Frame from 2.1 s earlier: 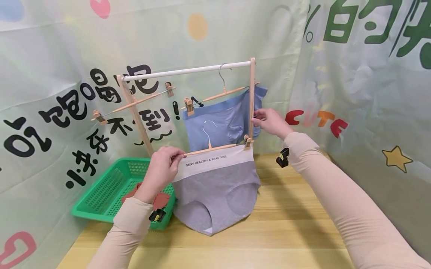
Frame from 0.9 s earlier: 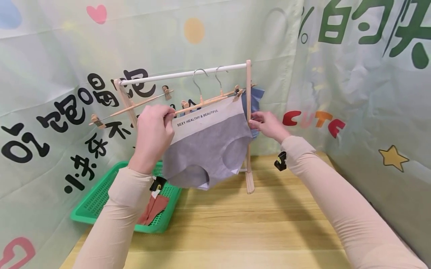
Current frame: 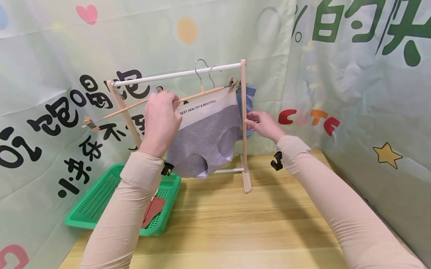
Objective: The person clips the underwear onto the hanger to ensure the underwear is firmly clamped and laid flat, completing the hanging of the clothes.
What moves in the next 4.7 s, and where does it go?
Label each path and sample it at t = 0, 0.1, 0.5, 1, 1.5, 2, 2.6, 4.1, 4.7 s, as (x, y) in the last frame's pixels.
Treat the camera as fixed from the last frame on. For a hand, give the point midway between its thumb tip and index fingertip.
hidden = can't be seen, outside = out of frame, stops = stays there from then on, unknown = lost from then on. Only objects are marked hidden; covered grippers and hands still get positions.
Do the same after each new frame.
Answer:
grey underwear with white waistband: (205, 134) (206, 134) (206, 134) (202, 131) (214, 134) (213, 133) (211, 134) (220, 129) (226, 130)
wooden clip hanger: (203, 93) (205, 93) (203, 93) (201, 93) (212, 90) (212, 94) (210, 91) (223, 89) (230, 95)
left hand: (181, 103) (182, 103) (181, 103) (180, 102) (190, 99) (191, 103) (187, 101) (204, 96) (212, 101)

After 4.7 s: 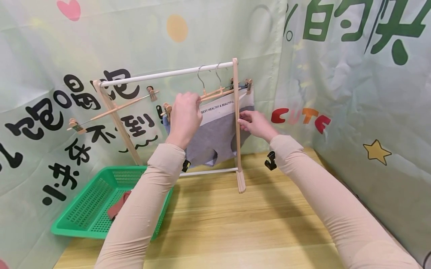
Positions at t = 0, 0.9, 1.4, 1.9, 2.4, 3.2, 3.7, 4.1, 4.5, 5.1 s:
rust-red underwear with white waistband: (119, 206) (119, 206) (119, 206) (119, 206) (119, 206) (142, 210) (143, 213) (144, 213) (143, 208) (144, 197)
left hand: (203, 101) (196, 111) (165, 141) (147, 170) (141, 186) (143, 202) (144, 208) (141, 208) (137, 197) (136, 186)
right hand: (241, 118) (243, 121) (245, 135) (240, 156) (230, 180) (227, 205) (229, 207) (233, 208) (236, 207) (238, 205)

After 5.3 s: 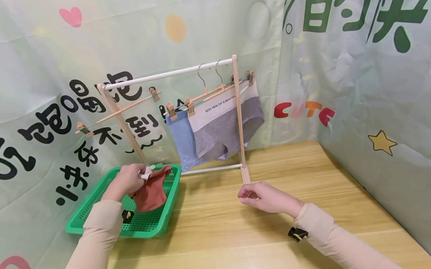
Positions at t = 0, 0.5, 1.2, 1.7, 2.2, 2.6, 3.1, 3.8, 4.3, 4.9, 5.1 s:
rust-red underwear with white waistband: (151, 191) (161, 179) (230, 201) (243, 196) (241, 196) (238, 196) (234, 200) (226, 193) (233, 197) (225, 197) (227, 202)
left hand: (142, 180) (152, 170) (228, 188) (240, 210) (231, 211) (222, 197) (223, 205) (209, 207) (216, 208) (233, 225) (241, 234)
right hand: (243, 201) (251, 196) (264, 187) (267, 190) (260, 206) (263, 204) (260, 204) (266, 182) (272, 176) (266, 198) (262, 196)

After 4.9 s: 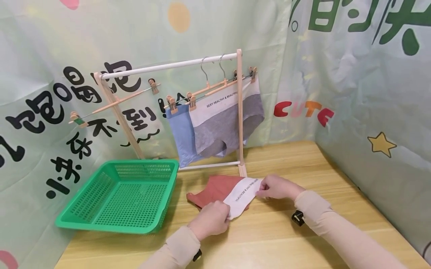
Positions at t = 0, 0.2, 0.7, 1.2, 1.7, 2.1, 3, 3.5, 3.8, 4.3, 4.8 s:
rust-red underwear with white waistband: (226, 194) (227, 200) (235, 212) (230, 211) (232, 214) (259, 217) (259, 217) (263, 210) (263, 211) (263, 210) (259, 199)
left hand: (231, 223) (239, 231) (242, 215) (215, 201) (211, 211) unknown
right hand: (264, 197) (260, 194) (252, 196) (253, 204) (259, 214) (270, 199) (286, 205) (287, 187) (287, 191) (286, 191) (288, 179)

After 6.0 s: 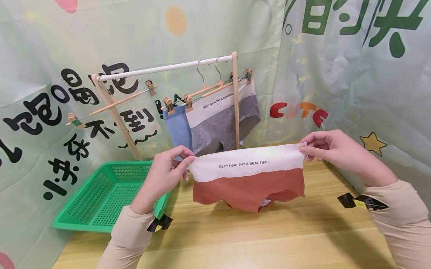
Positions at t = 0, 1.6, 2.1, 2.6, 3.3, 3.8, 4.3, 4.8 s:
rust-red underwear with white waistband: (248, 179) (252, 214) (246, 210) (244, 209) (244, 211) (247, 213) stops
left hand: (198, 160) (219, 217) (209, 222) (235, 247) (242, 248) (225, 218) (218, 221) (213, 181)

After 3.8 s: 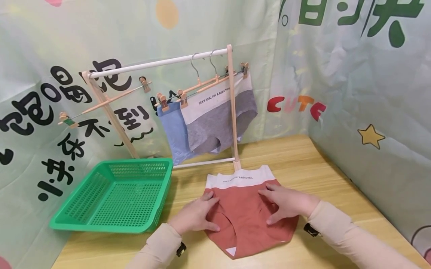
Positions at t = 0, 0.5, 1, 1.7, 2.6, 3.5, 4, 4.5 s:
rust-red underwear with white waistband: (245, 210) (245, 212) (246, 211) (245, 209) (241, 201) (241, 210) stops
left hand: (223, 215) (217, 218) (211, 178) (207, 173) (197, 166) (217, 215) (217, 219) (220, 214)

